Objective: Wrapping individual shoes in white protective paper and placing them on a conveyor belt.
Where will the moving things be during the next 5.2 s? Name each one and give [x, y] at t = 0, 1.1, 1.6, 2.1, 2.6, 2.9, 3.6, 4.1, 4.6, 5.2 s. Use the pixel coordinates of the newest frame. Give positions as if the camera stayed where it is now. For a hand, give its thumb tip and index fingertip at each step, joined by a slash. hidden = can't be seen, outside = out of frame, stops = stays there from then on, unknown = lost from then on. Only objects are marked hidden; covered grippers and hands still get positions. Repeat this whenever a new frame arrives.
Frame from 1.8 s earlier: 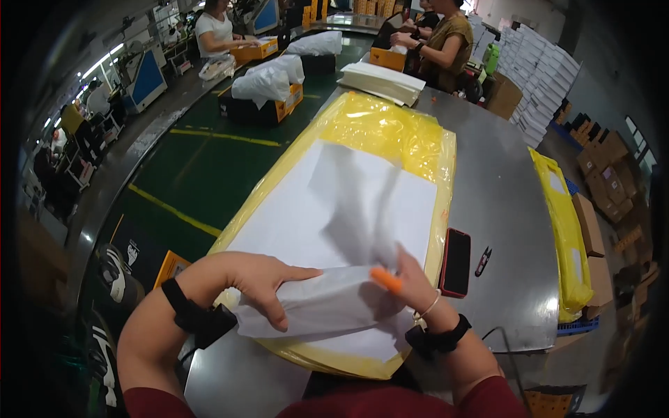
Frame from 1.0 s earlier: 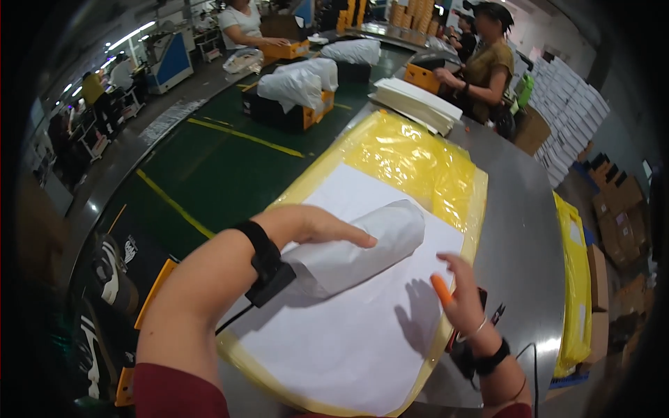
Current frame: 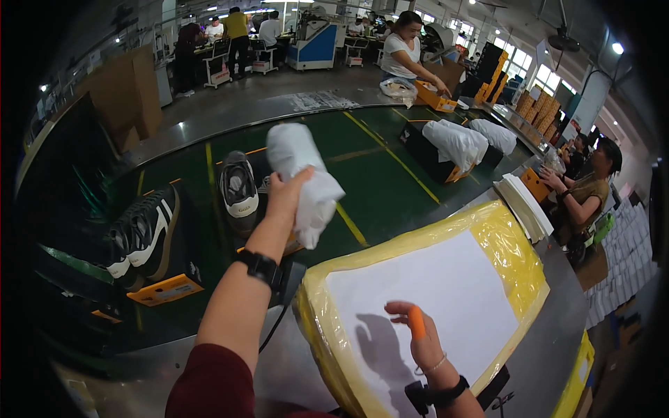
grey sneaker with white stripes: [303, 183] [328, 180] stops
grey sneaker with white stripes: [238, 188] [436, 171] [459, 243] [470, 293] [431, 330] [424, 321] [405, 357] [388, 356] [444, 297] [344, 261]
white wrapping paper sheet: [303, 183] [328, 180] stops
white wrapping paper sheet: [429, 303] [433, 332] [479, 293] [457, 267] [424, 311] [425, 316] [408, 358] [396, 350] [445, 297] [344, 262]
left hand: [309, 170]/[289, 172] [370, 214]/[366, 186] [505, 241]/[505, 236] [452, 292]/[468, 265] [427, 276]/[422, 276] [435, 283]/[419, 285] [371, 358]/[396, 330] [387, 347]/[394, 329] [455, 309]/[431, 269] [310, 279]/[326, 250]
right hand: [413, 309]/[390, 306] [422, 407]/[427, 403] [531, 263]/[532, 263] [467, 313]/[491, 269] [429, 355]/[444, 317] [436, 332]/[437, 304] [497, 353]/[478, 343] [410, 358]/[420, 355] [478, 340]/[487, 329] [366, 338]/[369, 295]

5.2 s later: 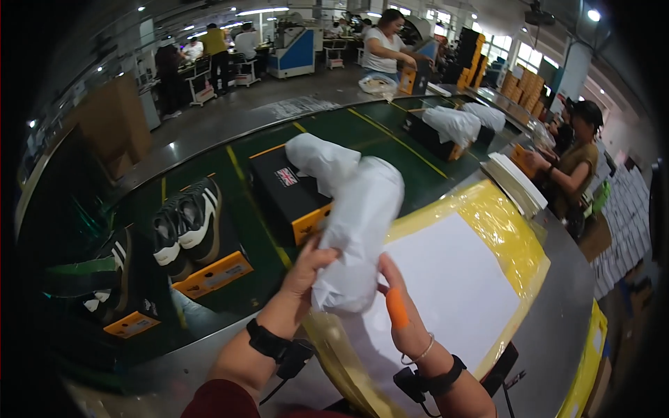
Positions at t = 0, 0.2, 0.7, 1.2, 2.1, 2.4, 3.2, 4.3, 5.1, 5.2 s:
grey sneaker with white stripes: [358, 235] [294, 188] [312, 172] stops
dark green sneaker with white stripes: [199, 219] [199, 219] [209, 211] [476, 224] [480, 275] [454, 261] [440, 300] [410, 329] [375, 278] [323, 219]
white wrapping paper sheet: [358, 235] [294, 188] [312, 172] stops
white wrapping paper sheet: [439, 293] [439, 293] [439, 293] [446, 326] [445, 252] [428, 247] [436, 301] [413, 322] [375, 278] [323, 219]
left hand: [332, 251]/[340, 229] [283, 188]/[283, 185] [215, 223]/[205, 206] [384, 235]/[385, 235] [446, 273]/[466, 237] [428, 304]/[434, 262] [390, 315]/[420, 268] [370, 350]/[411, 292] [349, 317]/[361, 257] [312, 251]/[307, 204]
right hand: [389, 294]/[384, 259] [378, 315]/[366, 297] [418, 400]/[431, 381] [424, 391]/[426, 387] [478, 292]/[499, 259] [462, 296]/[468, 257] [426, 286]/[436, 260] [453, 279]/[463, 273] [429, 356]/[429, 334] [426, 356]/[428, 337]

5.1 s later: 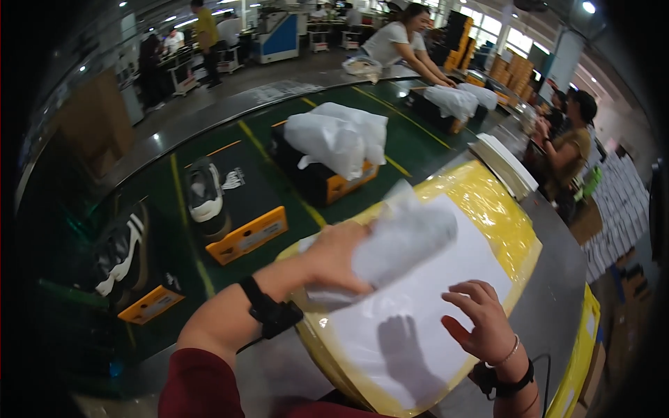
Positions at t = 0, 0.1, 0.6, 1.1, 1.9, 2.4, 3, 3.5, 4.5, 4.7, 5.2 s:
dark green sneaker with white stripes: [387, 249] [335, 191] [281, 181] stops
dark green sneaker with white stripes: [206, 195] [206, 195] [214, 183] [245, 132] [388, 207] [454, 246] [406, 302] [436, 293] [438, 284] [428, 294] [245, 201]
white wrapping paper sheet: [387, 249] [335, 191] [281, 181] stops
white wrapping paper sheet: [418, 303] [418, 303] [418, 303] [439, 319] [459, 224] [436, 227] [411, 301] [437, 294] [438, 284] [429, 295] [245, 200]
left hand: [366, 288]/[373, 229] [329, 223]/[319, 178] [244, 181]/[226, 169] [216, 163]/[218, 152] [459, 328]/[488, 300] [439, 297]/[454, 253] [412, 271]/[410, 271] [388, 299]/[402, 265] [443, 286]/[406, 264] [424, 293]/[411, 277] [230, 218]/[239, 198]
right hand: [447, 320]/[447, 298] [443, 322]/[445, 302] [428, 366]/[432, 352] [418, 378]/[423, 373] [523, 202]/[523, 195] [457, 279]/[465, 240] [415, 324]/[411, 283] [444, 335]/[432, 324] [483, 323]/[492, 310] [422, 315]/[442, 302] [353, 344]/[336, 315]

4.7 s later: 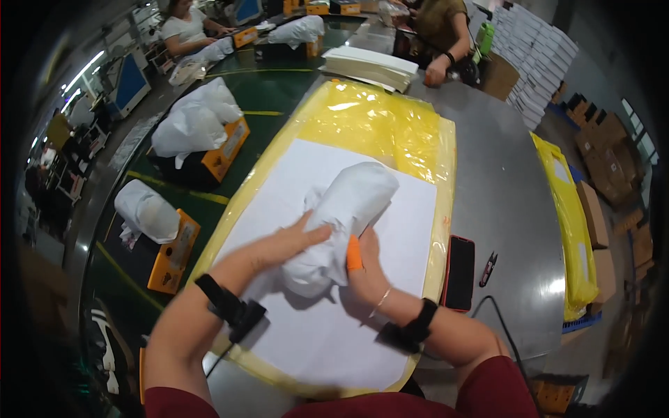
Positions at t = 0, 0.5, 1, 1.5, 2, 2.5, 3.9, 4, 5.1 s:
dark green sneaker with white stripes: [340, 225] [130, 252] [135, 233] stops
dark green sneaker with white stripes: [102, 350] [102, 350] [107, 332] [117, 231] [320, 211] [346, 209] [316, 321] [310, 334] [319, 328]
white wrapping paper sheet: [340, 225] [130, 252] [135, 233] stops
white wrapping paper sheet: [324, 308] [324, 308] [324, 308] [323, 288] [322, 254] [290, 193] [315, 326] [309, 339] [313, 318]
left hand: [326, 228]/[318, 217] [126, 273]/[130, 251] [121, 324]/[104, 322] [118, 290]/[108, 267] [255, 192]/[259, 173] [333, 235]/[331, 178] [267, 353]/[289, 300] [260, 368]/[286, 319] [296, 360]/[273, 258]
right hand: [347, 248]/[363, 223] [256, 324]/[236, 303] [376, 361]/[373, 343] [375, 350]/[378, 345] [358, 205]/[359, 198] [364, 228]/[367, 169] [408, 283]/[375, 282] [422, 268]/[382, 268] [327, 267]/[316, 258]

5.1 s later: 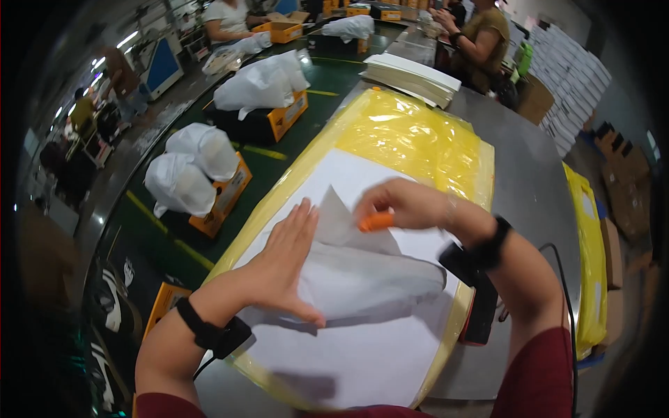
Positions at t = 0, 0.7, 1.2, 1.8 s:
dark green sneaker with white stripes: [355, 284] [134, 253] [124, 272] [124, 272]
dark green sneaker with white stripes: [111, 301] [111, 301] [107, 295] [248, 254]
white wrapping paper sheet: [353, 272] [132, 255] [124, 272] [124, 272]
white wrapping paper sheet: [345, 350] [345, 350] [345, 350] [343, 321]
left hand: [322, 323]/[318, 217] [140, 238]/[152, 234] [143, 288]/[130, 279] [202, 259]/[200, 239]
right hand: [368, 232]/[358, 223] [381, 338]/[369, 333] [391, 381]/[391, 369] [376, 380]/[377, 374]

